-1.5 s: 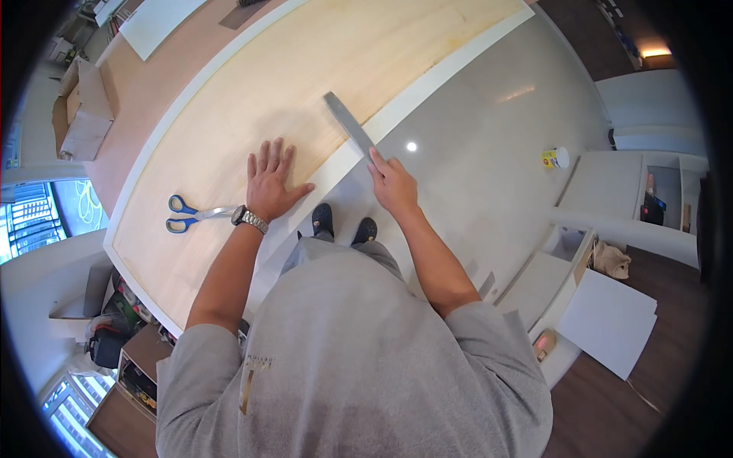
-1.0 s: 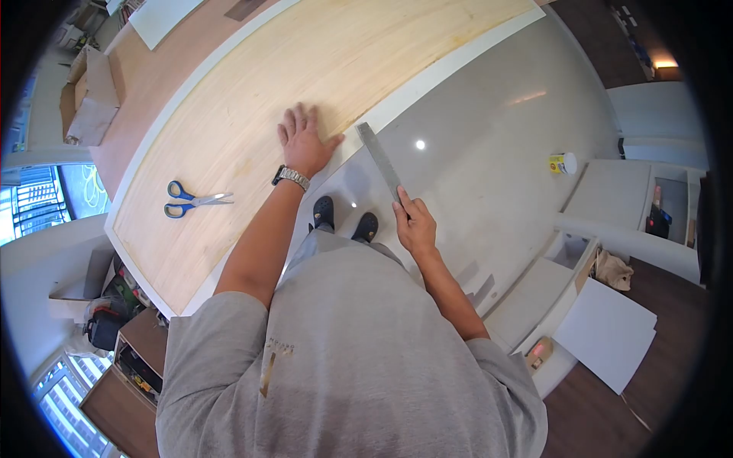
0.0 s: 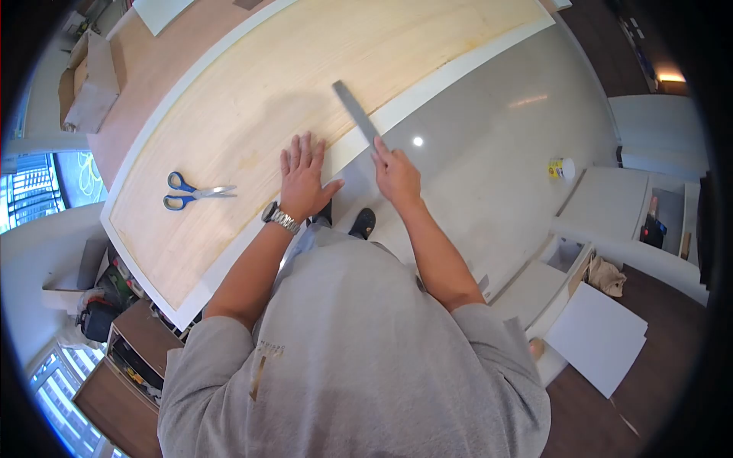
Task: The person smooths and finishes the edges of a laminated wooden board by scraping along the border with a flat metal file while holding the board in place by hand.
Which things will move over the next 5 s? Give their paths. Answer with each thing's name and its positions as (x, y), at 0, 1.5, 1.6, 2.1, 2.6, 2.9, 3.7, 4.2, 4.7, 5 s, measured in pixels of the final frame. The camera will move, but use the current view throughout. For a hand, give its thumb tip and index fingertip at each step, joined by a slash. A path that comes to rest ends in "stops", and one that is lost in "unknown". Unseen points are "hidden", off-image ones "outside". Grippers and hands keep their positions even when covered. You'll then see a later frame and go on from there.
flat metal file with black and yellow handle: (369, 132) (389, 111) (387, 124) (379, 157) (376, 154) (373, 154) (408, 102) (406, 113) (401, 132) (395, 107)
left hand: (340, 182)/(320, 140) (345, 170)/(334, 121) (346, 168)/(333, 120) unknown
right hand: (376, 161)/(376, 143) (391, 141)/(392, 124) (392, 158)/(393, 140) (383, 178)/(383, 162) (381, 179)/(381, 161) (378, 177)/(377, 160) (408, 129)/(409, 115) (408, 143)/(409, 126) (403, 159)/(404, 142) (399, 135)/(399, 119)

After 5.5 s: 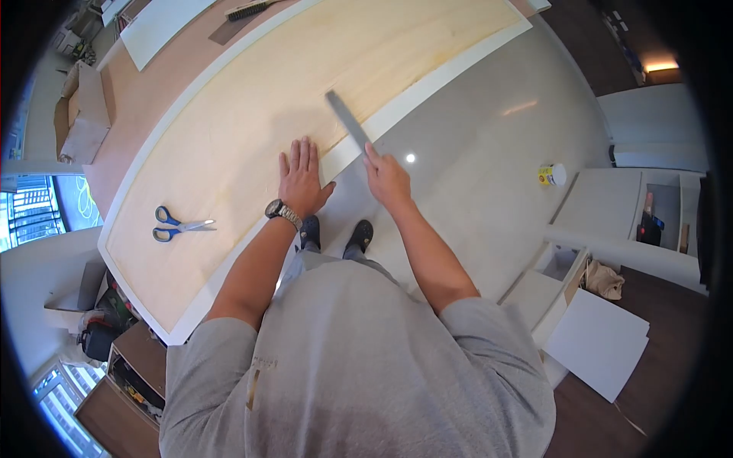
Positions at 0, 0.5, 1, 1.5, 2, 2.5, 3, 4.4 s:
flat metal file with black and yellow handle: (361, 140) (367, 156) (406, 161) (434, 159) (375, 107) (361, 70) (313, 186) (351, 206)
right hand: (365, 169)/(365, 152) (371, 179)/(371, 163) (408, 191)/(415, 173) (436, 187)/(446, 169) (391, 124)/(393, 111) (367, 66)/(351, 63) (346, 141)/(325, 130) (371, 67)/(374, 46)

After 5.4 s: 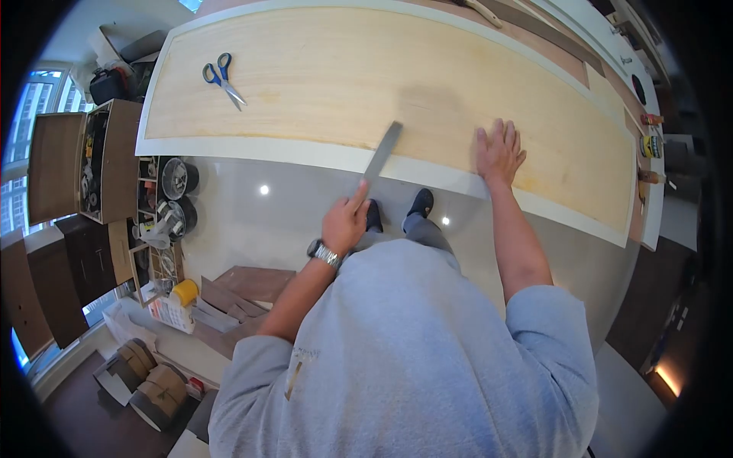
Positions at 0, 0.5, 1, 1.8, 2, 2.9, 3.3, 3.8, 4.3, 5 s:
flat metal file with black and yellow handle: (371, 174) (380, 187) (427, 177) (431, 173) (398, 189) (391, 191) (382, 193) (411, 200) (434, 194) (445, 189)
left hand: (366, 204)/(364, 181) (374, 218)/(373, 194) (416, 206)/(417, 184) (419, 207)/(420, 184) (400, 216)/(398, 193) (394, 218)/(391, 195) (389, 218)/(385, 197) (414, 228)/(413, 205) (434, 221)/(433, 199) (439, 218)/(439, 195)
right hand: (481, 131)/(501, 121) (481, 133)/(501, 120) (503, 140)/(522, 125) (502, 141)/(522, 124) unknown

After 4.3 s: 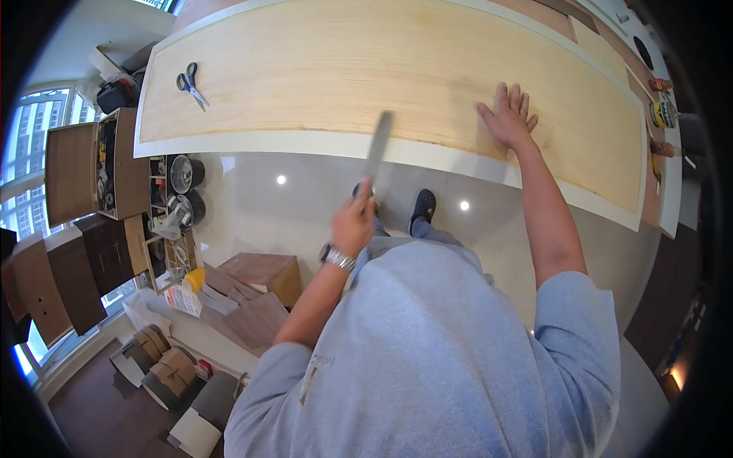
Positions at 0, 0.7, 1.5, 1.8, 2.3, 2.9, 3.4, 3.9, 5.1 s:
flat metal file with black and yellow handle: (372, 166) (382, 160) (413, 148) (386, 173) (411, 162) (447, 152) (443, 158) (312, 237) (324, 187)
left hand: (376, 195)/(371, 172) (380, 191)/(375, 167) (401, 182)/(400, 156) (387, 205)/(383, 181) (408, 198)/(405, 174) (433, 186)/(433, 162) (432, 191)/(431, 164) (326, 243)/(308, 232) (325, 218)/(316, 195)

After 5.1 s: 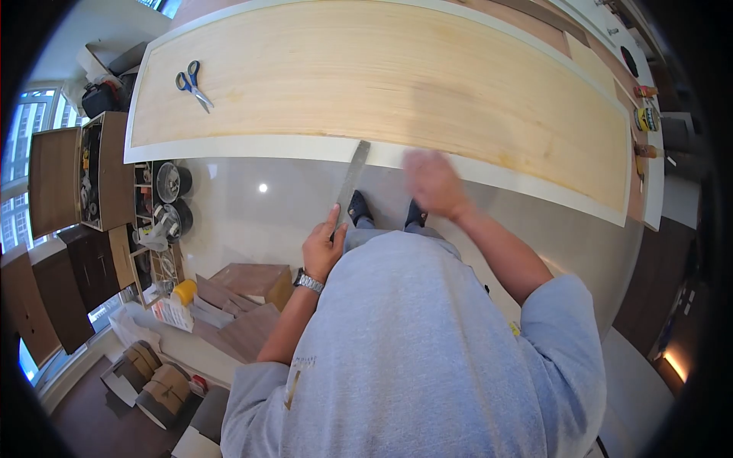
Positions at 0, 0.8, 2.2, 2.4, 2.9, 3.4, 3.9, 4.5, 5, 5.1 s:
flat metal file with black and yellow handle: (345, 195) (387, 152) (403, 158) (381, 175) (376, 181) (375, 171) (402, 150) (383, 167) (258, 261) (260, 252)
left hand: (346, 226)/(336, 203) (383, 189)/(377, 165) (398, 193)/(393, 170) (382, 207)/(376, 184) (382, 210)/(375, 188) (379, 202)/(372, 180) (394, 186)/(389, 162) (375, 203)/(368, 180) (270, 263)/(249, 255) (271, 258)/(252, 250)

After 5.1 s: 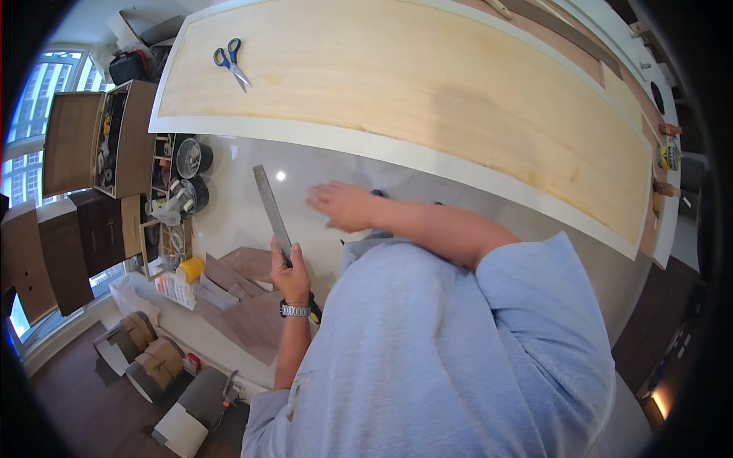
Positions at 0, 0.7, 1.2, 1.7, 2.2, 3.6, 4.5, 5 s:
flat metal file with black and yellow handle: (283, 239) (305, 219) (387, 238) (420, 257) (418, 271) (387, 248) (428, 185) (415, 189)
left hand: (295, 247)/(275, 236) (315, 231)/(300, 216) (398, 251)/(383, 238) (432, 272)/(420, 264) (432, 284)/(420, 277) (398, 261)/(382, 247) (429, 217)/(424, 195) (423, 217)/(416, 195)
right hand: (332, 221)/(310, 193) (407, 178)/(401, 163) (486, 184)/(487, 182) (494, 201)/(486, 184) (497, 198)/(485, 183) (444, 166)/(446, 168) (532, 125)/(547, 112) (532, 125)/(547, 113)

